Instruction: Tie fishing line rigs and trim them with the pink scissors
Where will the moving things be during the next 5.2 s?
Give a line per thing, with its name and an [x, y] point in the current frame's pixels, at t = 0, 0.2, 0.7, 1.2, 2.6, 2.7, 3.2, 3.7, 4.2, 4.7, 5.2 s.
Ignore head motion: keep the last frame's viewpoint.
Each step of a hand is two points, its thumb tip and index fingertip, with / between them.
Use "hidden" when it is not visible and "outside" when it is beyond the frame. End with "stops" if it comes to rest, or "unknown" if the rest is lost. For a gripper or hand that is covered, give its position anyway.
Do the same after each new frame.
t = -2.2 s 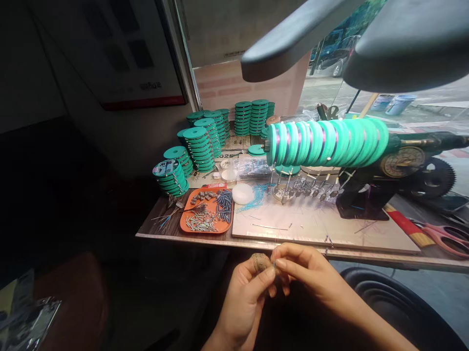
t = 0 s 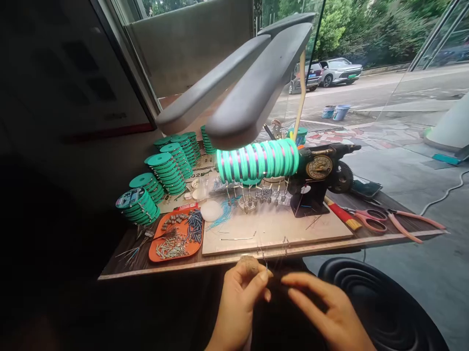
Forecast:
fishing line rig: [267, 269] [268, 262] [274, 264] [285, 269] [285, 265] [289, 269] [305, 272] [303, 270] [281, 262] [285, 253] [304, 273]
left hand: [271, 269]/[271, 274] [271, 262]/[271, 270] [276, 262]/[281, 273] [292, 274]/[287, 275] [282, 270]/[291, 278] [289, 272]/[291, 279] [312, 271]/[307, 275] [303, 269]/[305, 280] [281, 261]/[283, 269] [283, 264]/[297, 262] [307, 275]/[303, 276]
right hand: [288, 290]/[277, 279] [279, 264]/[265, 251] [278, 265]/[274, 257] [293, 269]/[284, 258] [279, 244]/[277, 252] [297, 250]/[290, 252] [303, 273]/[305, 285] [316, 281]/[307, 292] [274, 252]/[278, 260] [273, 234]/[274, 244] [326, 296]/[307, 292]

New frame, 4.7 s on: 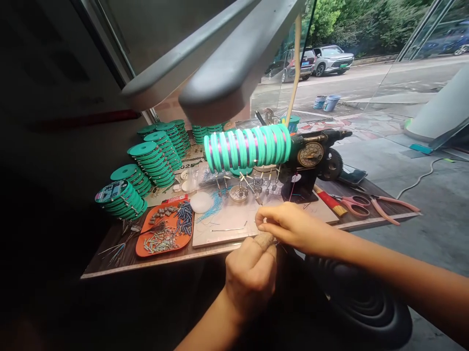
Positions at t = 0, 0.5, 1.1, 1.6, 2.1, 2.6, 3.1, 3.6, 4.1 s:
fishing line rig: [274, 243] [292, 262] [272, 261] [262, 252] [260, 257] [254, 251] [242, 244] [258, 255] [260, 255]
left hand: [271, 254]/[286, 251] [295, 264]/[290, 264] [265, 259]/[275, 261] [261, 254]/[264, 260] [258, 256]/[263, 261] [258, 253]/[253, 257] [244, 254]/[256, 250] [260, 256]/[258, 258] [258, 255]/[256, 254]
right hand: [262, 225]/[263, 235] [312, 282]/[295, 280] [277, 270]/[277, 285] [250, 238]/[245, 241] [261, 275]/[259, 290] [259, 255]/[252, 256] [238, 248]/[242, 259] [266, 256]/[255, 256] [274, 281]/[263, 280]

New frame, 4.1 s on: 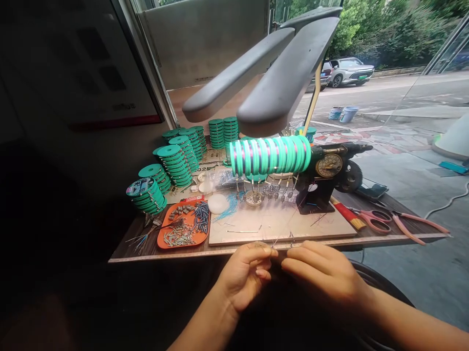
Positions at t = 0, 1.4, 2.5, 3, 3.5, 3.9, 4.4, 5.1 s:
fishing line rig: [278, 253] [285, 259] [258, 241] [274, 256] [255, 240] [270, 250] stops
left hand: [275, 253]/[274, 252] [275, 260]/[286, 264] [261, 252]/[271, 249] [272, 253]/[269, 259] [259, 251]/[269, 250] [268, 251]/[271, 256] [274, 255]/[271, 260] [272, 254]/[271, 256]
right hand: [293, 277]/[280, 277] [293, 283]/[291, 299] [257, 242]/[260, 252] [285, 267]/[272, 263] [254, 243]/[259, 252] [257, 231]/[255, 236] [273, 277]/[270, 288] [262, 235]/[259, 241]

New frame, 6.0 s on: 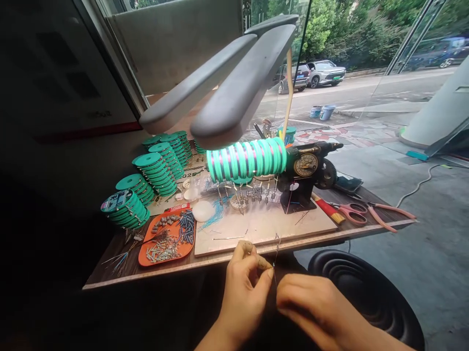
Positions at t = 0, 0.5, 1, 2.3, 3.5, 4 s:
left hand: [271, 267]/[273, 278] [272, 265]/[272, 275] [271, 268]/[270, 275] [277, 268]/[277, 275] [268, 287]/[271, 274] [277, 269]/[271, 271]
right hand: [282, 308]/[286, 325] [268, 264]/[277, 270] [279, 273]/[274, 279] [285, 271]/[273, 272] [271, 268]/[270, 277] [277, 264]/[277, 274]

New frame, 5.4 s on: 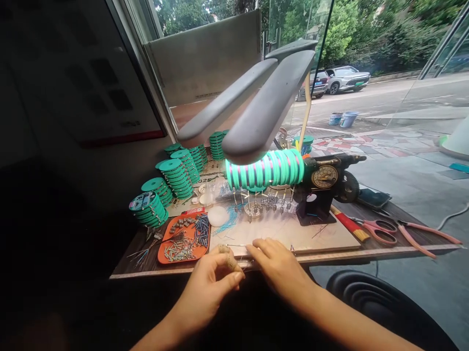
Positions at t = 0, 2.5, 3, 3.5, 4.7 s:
pink-handled pliers: [421, 235] [421, 235] hidden hidden [271, 317]
fishing line rig: [243, 270] hidden hidden [240, 327] [235, 319]
right hand: [261, 254]/[248, 250] [306, 256]/[313, 266] unknown

